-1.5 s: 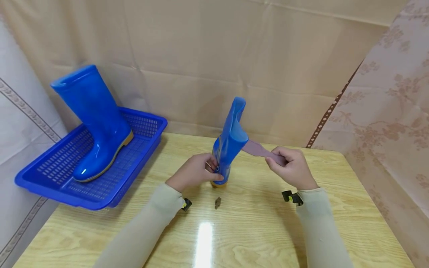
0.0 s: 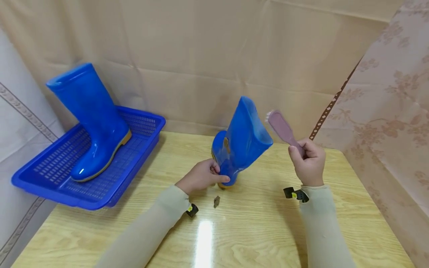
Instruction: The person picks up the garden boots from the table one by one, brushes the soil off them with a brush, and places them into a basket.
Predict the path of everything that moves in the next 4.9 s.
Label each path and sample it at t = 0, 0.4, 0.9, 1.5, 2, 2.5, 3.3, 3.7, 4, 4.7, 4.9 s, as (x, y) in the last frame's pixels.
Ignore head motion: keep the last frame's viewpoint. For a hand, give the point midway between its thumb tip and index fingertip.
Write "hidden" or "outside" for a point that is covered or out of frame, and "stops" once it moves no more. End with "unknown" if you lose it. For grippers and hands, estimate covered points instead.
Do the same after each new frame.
blue rubber boot: (237, 146) (239, 146) (236, 147) (237, 147) (239, 145) (224, 136) (224, 140) (224, 140) (225, 142) (221, 143) (220, 143)
pink brush: (286, 133) (289, 128) (289, 128) (288, 127) (291, 125) (286, 126) (265, 136) (256, 139) (250, 140) (247, 141) (243, 143)
brown soil clump: (227, 145) (228, 146) (225, 147) (225, 147) (234, 145) (226, 134) (226, 140) (226, 141) (227, 144) (225, 142) (223, 142)
left hand: (224, 176) (229, 178) (220, 141) (227, 144) (223, 146) (213, 144) (209, 141) (208, 136) stops
right hand: (289, 148) (292, 146) (293, 146) (293, 145) (294, 144) (290, 145) (275, 152) (264, 153) (259, 151) (255, 148) (251, 149)

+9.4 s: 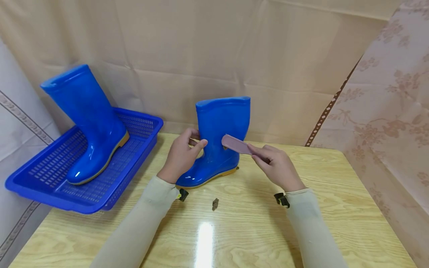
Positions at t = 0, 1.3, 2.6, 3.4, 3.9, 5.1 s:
pink brush: (243, 147) (246, 148) (248, 150) (243, 149) (256, 153) (256, 152)
brown soil clump: (225, 145) (227, 146) (229, 147) (228, 148) (233, 147) (235, 156)
right hand: (250, 152) (255, 157) (258, 157) (253, 157) (267, 160) (267, 161)

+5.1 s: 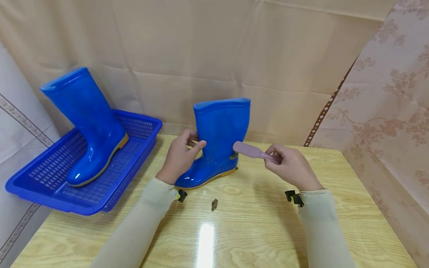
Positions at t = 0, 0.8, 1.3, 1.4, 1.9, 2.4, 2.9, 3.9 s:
blue rubber boot: (217, 145) (217, 145) (218, 145) (219, 145) (219, 146) (220, 145) (216, 143) (213, 138)
pink brush: (255, 153) (254, 143) (266, 129) (264, 129) (258, 159) (251, 168) (253, 163) (247, 170)
brown soil clump: (233, 156) (226, 186) stops
left hand: (203, 140) (204, 140) (206, 141) (205, 141) (204, 141) (205, 140) (201, 136) (195, 133)
right hand: (265, 161) (266, 153) (273, 145) (273, 145) (269, 166) (258, 174) (257, 173) (255, 176)

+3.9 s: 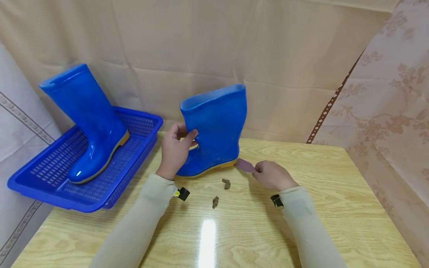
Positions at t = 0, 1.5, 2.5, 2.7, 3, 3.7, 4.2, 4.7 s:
blue rubber boot: (213, 135) (211, 138) (201, 132) (201, 131) (204, 128) (203, 128) (191, 121) (165, 101)
pink brush: (249, 167) (242, 165) (264, 137) (255, 145) (263, 137) (267, 133) (273, 130) (275, 129)
left hand: (196, 130) (194, 129) (186, 125) (186, 125) (185, 123) (189, 123) (178, 116) (150, 96)
right hand: (256, 174) (252, 175) (265, 156) (260, 154) (264, 147) (270, 149) (275, 145) (276, 144)

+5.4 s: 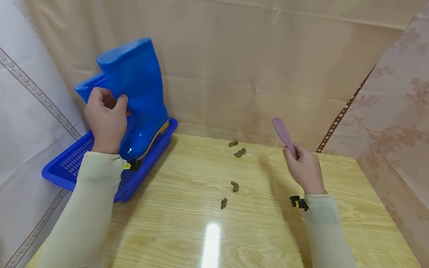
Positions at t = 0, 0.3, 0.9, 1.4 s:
blue rubber boot: hidden (136, 110) (141, 126) (139, 127)

